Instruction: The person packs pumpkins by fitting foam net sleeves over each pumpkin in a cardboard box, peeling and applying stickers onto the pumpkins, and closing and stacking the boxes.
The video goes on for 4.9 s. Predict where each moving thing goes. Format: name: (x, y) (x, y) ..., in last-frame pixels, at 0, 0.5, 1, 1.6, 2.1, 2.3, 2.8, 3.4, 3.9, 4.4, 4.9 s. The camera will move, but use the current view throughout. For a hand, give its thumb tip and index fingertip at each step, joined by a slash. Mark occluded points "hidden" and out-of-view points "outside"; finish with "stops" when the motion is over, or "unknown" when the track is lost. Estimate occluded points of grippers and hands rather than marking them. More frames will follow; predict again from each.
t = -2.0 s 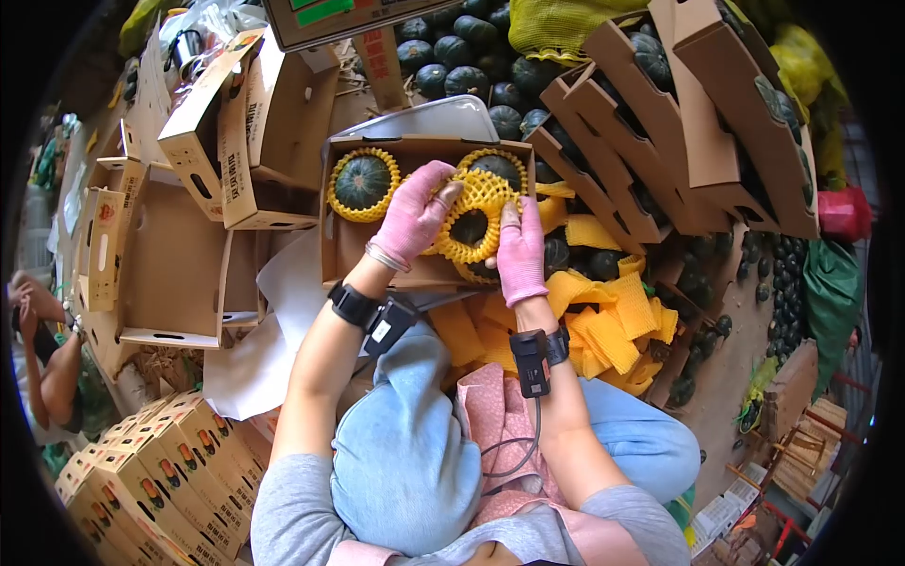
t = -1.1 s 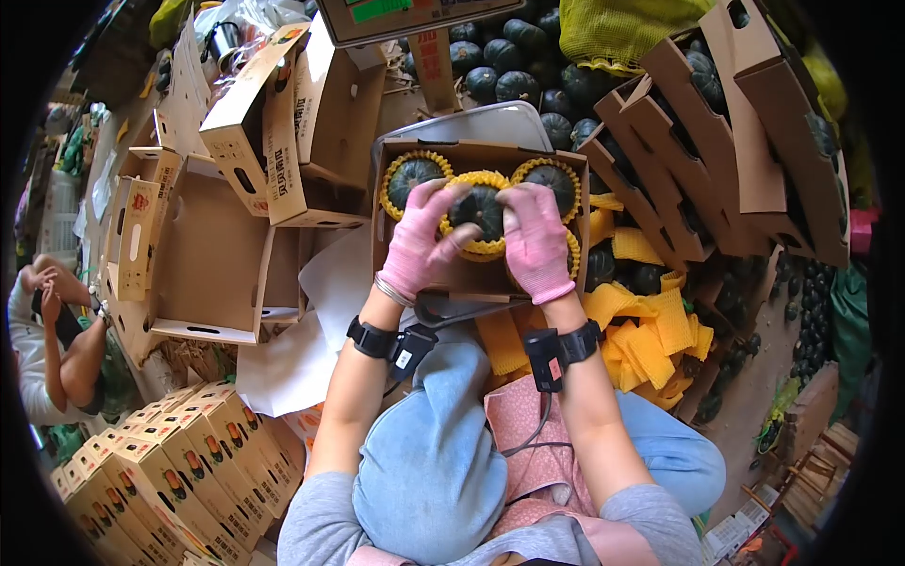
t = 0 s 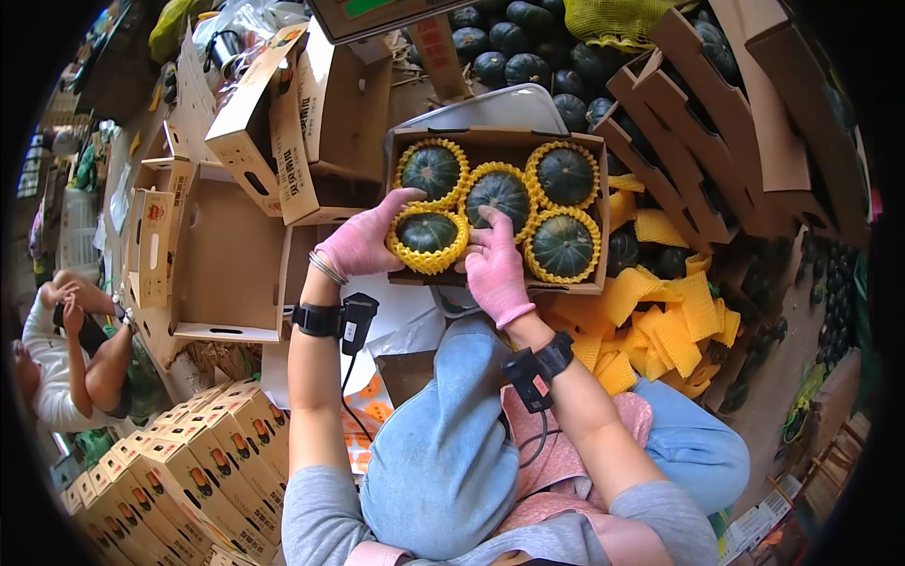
folded yellow foam net sleeve: hidden hidden (639, 276) (527, 261) (505, 262) (516, 276) (497, 235) (505, 257) (492, 260) (504, 266) (511, 274)
folded yellow foam net sleeve: hidden hidden hidden hidden hidden hidden hidden hidden (667, 229) (667, 229) (638, 227)
left hand: (412, 258)/(420, 195) (394, 248)/(422, 214) (520, 332)/(511, 301) (517, 299)/(505, 284) (465, 259)/(486, 243) (477, 271)/(501, 254) (477, 246)/(494, 219) (473, 238)/(467, 204) (485, 269)/(485, 256) (487, 271)/(487, 267) (532, 294)/(526, 276)
right hand: (472, 251)/(477, 209) (517, 275)/(512, 255) (626, 290)/(631, 315) (523, 289)/(515, 280) (538, 269)/(531, 262) (537, 269)/(522, 257) (517, 278)/(531, 249) (511, 276)/(518, 241) (501, 264)/(506, 246) (616, 220)/(612, 192) (636, 246)/(642, 235)

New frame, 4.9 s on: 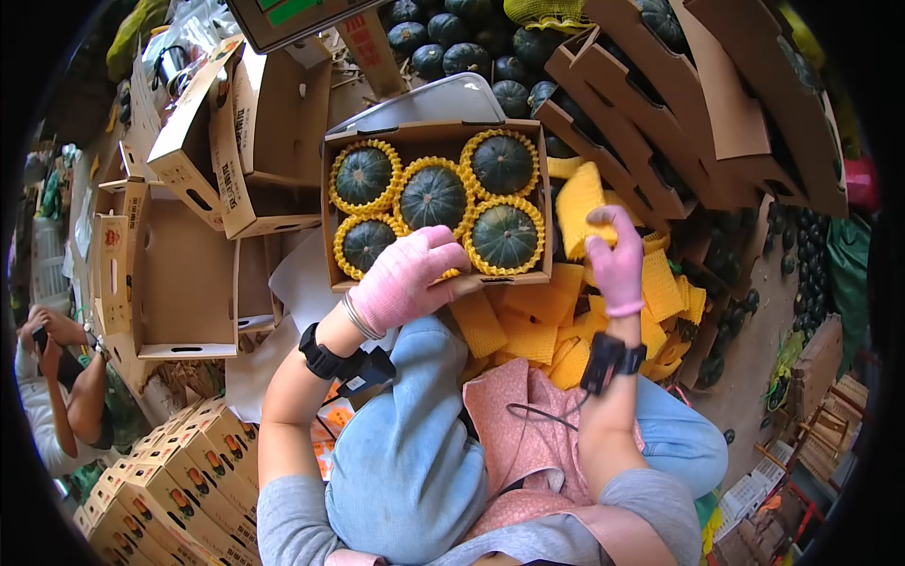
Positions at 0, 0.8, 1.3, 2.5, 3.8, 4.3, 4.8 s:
folded yellow foam net sleeve: (583, 209) (444, 250) (417, 208) (426, 149) stops
white sticker backing sheet: hidden hidden hidden hidden (334, 216) (296, 225) (227, 307)
orange flower-shaped sticker: hidden hidden hidden hidden (326, 280) (341, 287) (452, 212)
left hand: (468, 288)/(461, 270) (404, 241)/(424, 222) (393, 206)/(388, 173) (337, 252)/(308, 221) (324, 291)/(266, 224) (322, 292)/(291, 228) (196, 379)/(177, 360)
right hand: (580, 229)/(586, 218) (479, 235)/(476, 215) (435, 230)/(433, 206) (440, 157)/(431, 140) (458, 236)/(484, 184) (354, 289)/(337, 275) (465, 215)/(459, 178)

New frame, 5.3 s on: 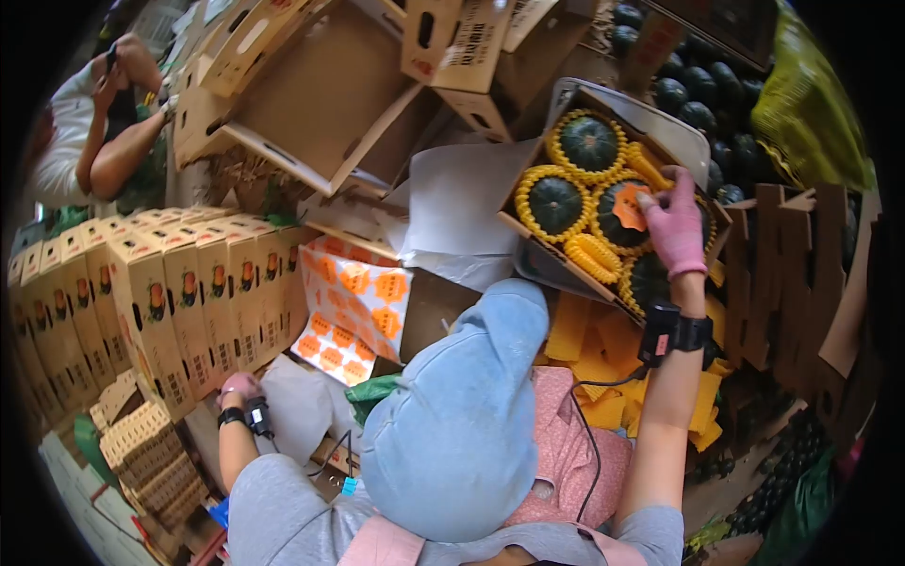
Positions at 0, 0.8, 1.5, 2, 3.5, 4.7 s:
sheet of orange stickers: (356, 287) (374, 290) (532, 231) (529, 253) (589, 226) (575, 261)
orange flower-shaped sticker: hidden hidden (610, 233) hidden hidden (664, 280)
orange flower-shaped sticker: hidden hidden (589, 278) hidden (643, 269) (699, 233)
left hand: (250, 390)/(252, 385) (376, 266)/(384, 267) (512, 167)/(528, 120) (551, 212)/(564, 156) (594, 157)/(569, 96) (556, 185)/(548, 191)
right hand: (644, 196)/(663, 171) (574, 253)/(586, 211) (605, 247)/(618, 203) (626, 310)/(618, 291) (631, 287)/(658, 250) (709, 231)/(724, 225)

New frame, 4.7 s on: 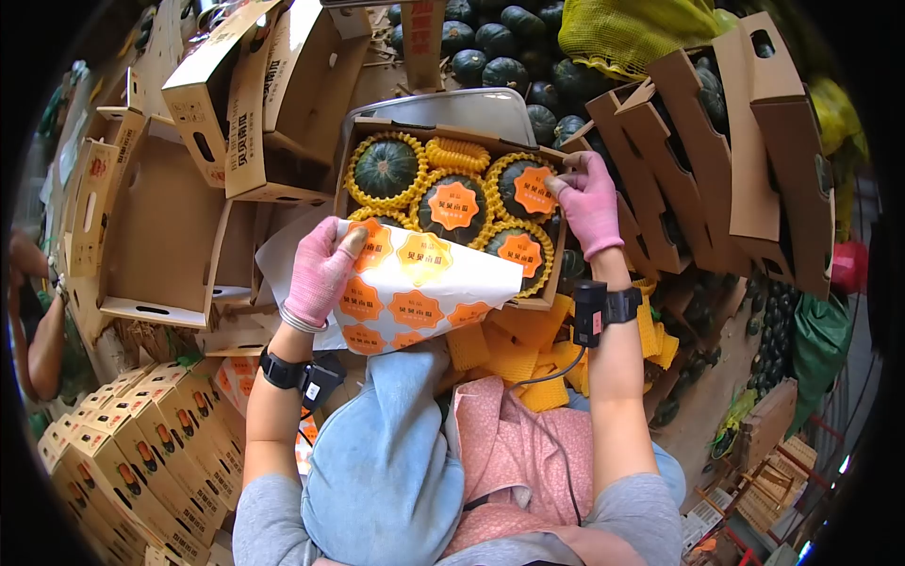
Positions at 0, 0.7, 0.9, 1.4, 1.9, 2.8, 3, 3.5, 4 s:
sheet of orange stickers: (417, 287) (419, 292) (412, 291) (375, 299) (391, 332) (337, 321) (320, 311) (283, 304) (280, 308)
orange flower-shaped sticker: (423, 256) (431, 264) (434, 267) (404, 276) (378, 247) (357, 252) stops
orange flower-shaped sticker: (369, 243) (373, 250) (375, 255) (351, 269) (345, 286) (335, 316) (355, 251) (381, 166) (358, 175)
left hand: (362, 231)/(360, 238) (366, 239)/(362, 246) (367, 246)/(361, 245) (336, 254)/(340, 266) (352, 315)/(344, 312) (311, 288)/(330, 294) (255, 270)/(267, 278) (225, 262)/(222, 269) (215, 195)/(155, 190)
right hand: (545, 181)/(562, 165) (504, 170)/(519, 171) (449, 245)/(469, 223) (421, 276)/(411, 270) (387, 231)/(393, 209) (359, 316)/(350, 307) (371, 259)/(368, 241) (386, 163)/(397, 134) (415, 215)/(425, 184)

